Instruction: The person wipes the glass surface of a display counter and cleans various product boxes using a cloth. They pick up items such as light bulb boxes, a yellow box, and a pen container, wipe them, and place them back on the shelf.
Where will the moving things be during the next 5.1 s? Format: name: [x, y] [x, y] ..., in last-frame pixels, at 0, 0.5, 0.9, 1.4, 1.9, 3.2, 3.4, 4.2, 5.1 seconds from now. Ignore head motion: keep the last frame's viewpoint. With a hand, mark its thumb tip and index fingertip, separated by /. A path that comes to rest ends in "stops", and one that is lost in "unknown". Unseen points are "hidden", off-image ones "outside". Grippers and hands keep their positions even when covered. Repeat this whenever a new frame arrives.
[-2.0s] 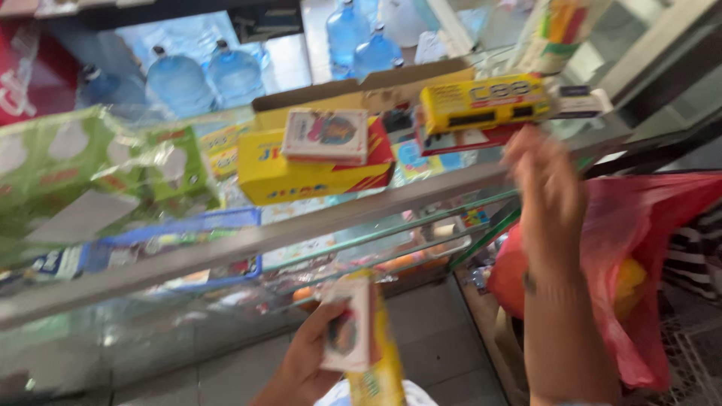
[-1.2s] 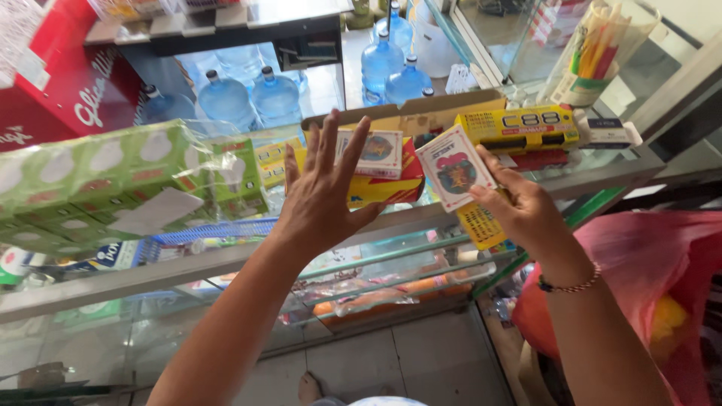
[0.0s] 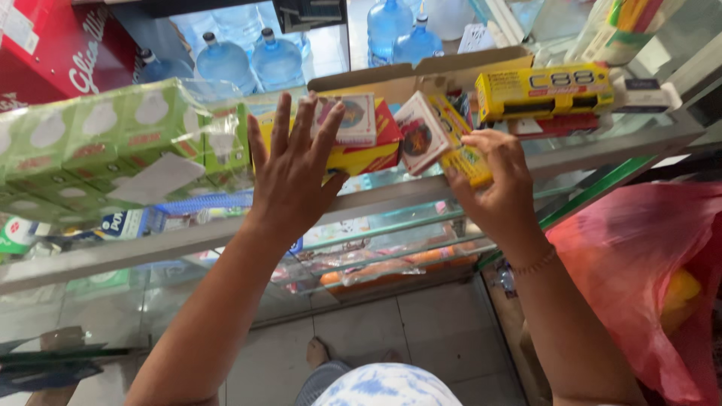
yellow C88 box: [458, 141] [441, 157] stops
white and red playing card pack: [343, 120] [299, 123] stops
pair of yellow C88 boxes: hidden hidden hidden hidden hidden [353, 215] [347, 215] [353, 237] [349, 296]
left hand: [347, 174]/[339, 106] [316, 225]/[300, 202] [303, 284]/[295, 267] [274, 359]/[271, 349] [296, 346]/[292, 339] [353, 266]/[343, 250] [349, 251]/[342, 241] [346, 258]/[339, 249] [346, 302]/[352, 272]
right hand: [452, 169]/[467, 141] [426, 250]/[435, 225] [367, 248]/[367, 234] [303, 140]/[304, 130] [291, 154]/[295, 147] [368, 228]/[373, 209] [367, 242]/[373, 222] [372, 257]/[381, 246] [360, 313]/[373, 291]

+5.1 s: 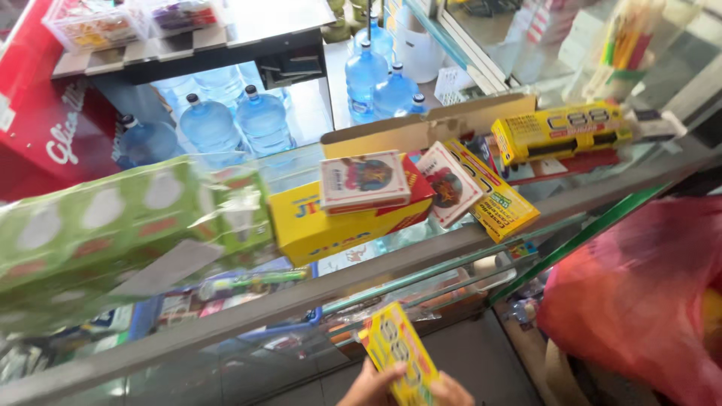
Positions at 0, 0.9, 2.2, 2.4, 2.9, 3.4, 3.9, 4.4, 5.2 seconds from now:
pair of yellow C88 boxes: [399, 355] [332, 258] [174, 240] [178, 243] [197, 249] stops
grey checkered cloth: hidden outside outside outside outside outside outside [457, 270] [503, 269]
left hand: [400, 363]/[394, 326] [193, 370]/[67, 339] outside outside outside outside outside outside/[372, 403] outside/[420, 404]
right hand: [410, 373]/[419, 345] [379, 287]/[374, 224] [203, 250]/[189, 221] [205, 250]/[195, 225] [41, 353]/[46, 329] outside outside [443, 302]/[436, 282] [496, 240]/[496, 234]

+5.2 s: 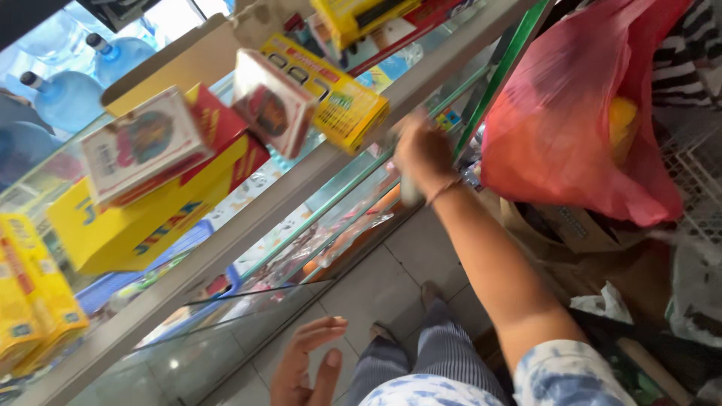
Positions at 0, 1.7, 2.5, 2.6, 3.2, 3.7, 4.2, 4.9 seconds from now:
grey checkered cloth: [406, 169] [433, 98] [370, 151] [376, 134] [332, 193] [290, 208] [282, 225] [415, 134]
left hand: [337, 350]/[339, 334] [434, 274]/[436, 267] [411, 275]/[413, 269] [409, 275]/[411, 271] [398, 275]/[400, 273] [394, 274]/[397, 272] [405, 287]/[412, 280] [405, 284]/[416, 276]
right hand: [401, 137]/[401, 130] [409, 69]/[408, 64] [326, 127]/[324, 122] [331, 110]/[332, 106] [292, 184]/[286, 180] [251, 203]/[243, 197] [290, 220]/[271, 224] [422, 101]/[414, 101]

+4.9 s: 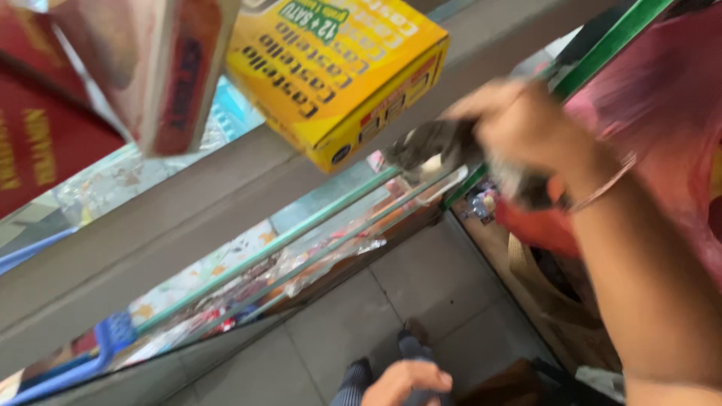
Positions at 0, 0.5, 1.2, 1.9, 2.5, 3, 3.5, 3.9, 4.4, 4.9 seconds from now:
grey checkered cloth: [463, 152] [401, 199] [403, 335] [395, 392] [258, 399] [272, 384] [286, 350] outside hidden [587, 335]
left hand: [418, 390]/[437, 384] [449, 397]/[460, 382] [422, 395]/[428, 374] [345, 403]/[369, 346] [172, 367]/[250, 345] [217, 365]/[267, 374] [225, 398]/[260, 321] outside/[239, 399] unknown
right hand: [479, 102]/[465, 101] [422, 166]/[391, 164] [431, 305]/[386, 297] [439, 350]/[413, 261] outside/[269, 369] outside/[308, 338] [354, 364]/[354, 300] outside unknown

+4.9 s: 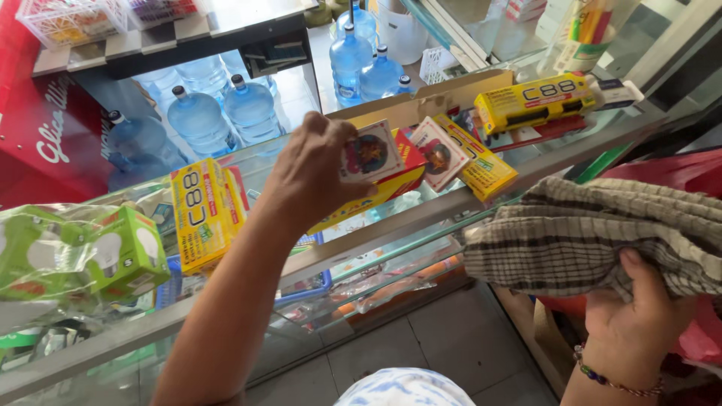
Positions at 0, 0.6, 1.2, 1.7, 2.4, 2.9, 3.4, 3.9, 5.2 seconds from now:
white and red playing card pack: [363, 153] [423, 230] [489, 271] [491, 270] [466, 232] [497, 258] [486, 292] [478, 293] [436, 253]
grey checkered cloth: [598, 239] [610, 287] [522, 287] [537, 257] [472, 287] [560, 241] [550, 271] [541, 267] [501, 283]
left hand: [371, 196]/[348, 129] [409, 241]/[404, 221] [481, 291]/[492, 246] [473, 273]/[490, 237] [429, 233]/[451, 210] [500, 279]/[482, 228] [497, 307]/[500, 264] [484, 302]/[490, 263] [438, 267]/[419, 220]
right hand: [630, 255]/[663, 223] [613, 301]/[640, 277] [512, 312]/[525, 262] [512, 274]/[534, 229] [464, 322]/[459, 285] [551, 274]/[573, 229] [533, 283]/[544, 254] [516, 298]/[535, 253] [484, 291]/[499, 263]

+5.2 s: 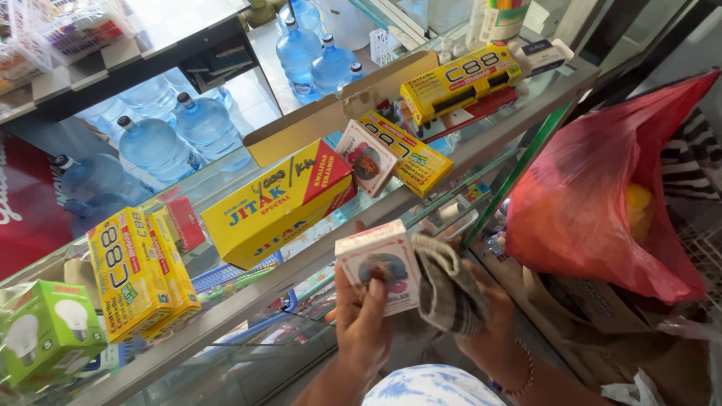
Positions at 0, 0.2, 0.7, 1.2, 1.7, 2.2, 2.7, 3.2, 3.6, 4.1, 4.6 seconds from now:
white and red playing card pack: [379, 270] [392, 272] [383, 268] [387, 294] [332, 311] [375, 318] [449, 355] [539, 293] [561, 233] [533, 182] hidden
grey checkered cloth: [448, 288] [455, 289] [415, 331] [426, 293] [385, 337] [413, 363] [455, 319] [540, 280] [580, 233] [545, 273] [523, 219]
left hand: [379, 287]/[359, 238] [397, 285]/[372, 233] [354, 282]/[376, 236] [376, 306]/[392, 259] [331, 284]/[340, 252] [335, 330]/[371, 277] [451, 396]/[416, 331] [547, 330]/[523, 258] [579, 261]/[544, 215] [548, 207]/[523, 167] [507, 132]/[495, 128]
right hand: [434, 297]/[442, 268] [432, 308]/[444, 263] [408, 363]/[402, 317] [394, 325]/[417, 275] [370, 352]/[374, 310] [385, 388]/[397, 354] [448, 348]/[440, 328] [529, 298]/[524, 276] [569, 246]/[572, 226] [555, 270]/[550, 259] [518, 222]/[523, 208]

